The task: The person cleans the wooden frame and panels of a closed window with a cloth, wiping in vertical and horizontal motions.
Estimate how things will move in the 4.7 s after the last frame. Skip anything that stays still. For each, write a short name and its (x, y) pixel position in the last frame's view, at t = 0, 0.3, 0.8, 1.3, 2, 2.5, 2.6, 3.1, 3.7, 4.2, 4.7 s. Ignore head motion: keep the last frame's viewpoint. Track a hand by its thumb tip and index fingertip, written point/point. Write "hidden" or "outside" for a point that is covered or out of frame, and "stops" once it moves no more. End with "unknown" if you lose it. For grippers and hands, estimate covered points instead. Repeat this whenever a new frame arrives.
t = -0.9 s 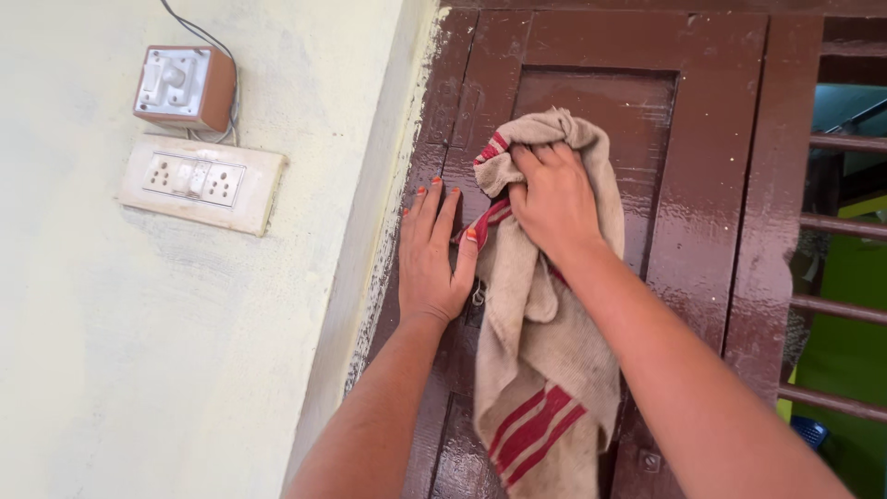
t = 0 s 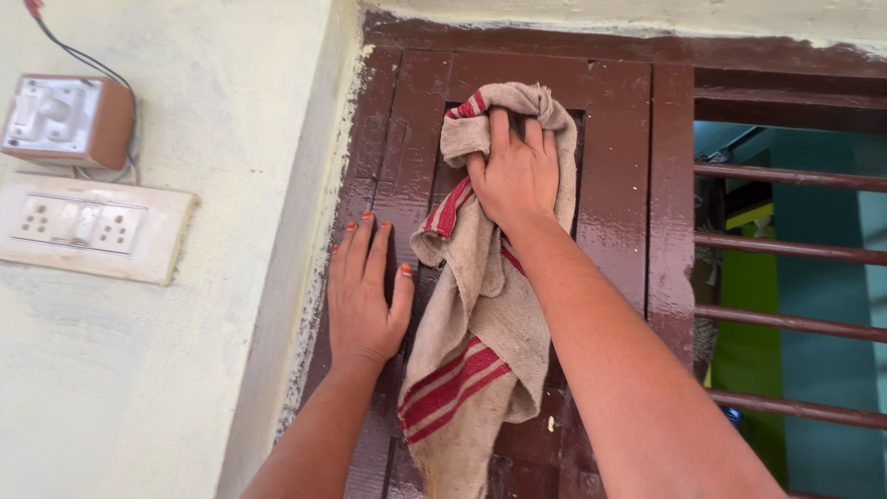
beige cloth with red stripes: (488, 284) (557, 288) (534, 351) (568, 306) (504, 383) (464, 490) outside outside outside outside (597, 490)
left hand: (402, 268)/(382, 222) (401, 271)/(381, 224) (398, 270)/(379, 223) (404, 272)/(385, 226) (395, 280)/(382, 234) (366, 373)/(360, 321) (365, 383)/(365, 325) (370, 403)/(363, 346) (370, 393)/(363, 347) stops
right hand: (473, 152)/(498, 112) (535, 160)/(574, 122) (501, 218)/(554, 190) (505, 159)/(540, 141) (422, 265)/(437, 226) (404, 370)/(421, 335) (398, 398)/(416, 358) (401, 403)/(411, 349) (431, 415)/(449, 355) (541, 446)/(526, 377) (551, 388)/(543, 334)

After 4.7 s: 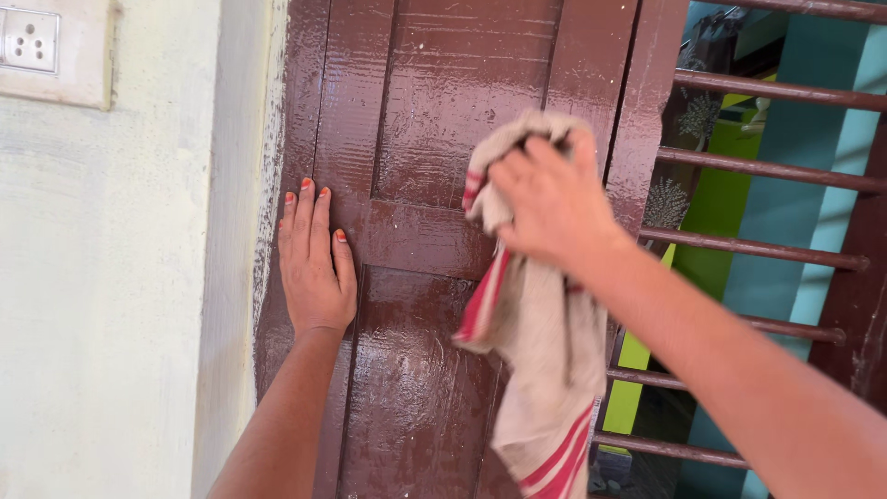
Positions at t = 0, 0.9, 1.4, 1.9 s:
beige cloth with red stripes: (538, 302) (514, 267) (523, 242) (532, 241)
left hand: (336, 233)/(324, 189) (335, 230)/(323, 187) (342, 222)/(329, 189) (378, 172)/(365, 122)
right hand: (507, 224)/(504, 174) (469, 144)/(507, 102) (470, 111)/(516, 89) (473, 104)/(522, 72)

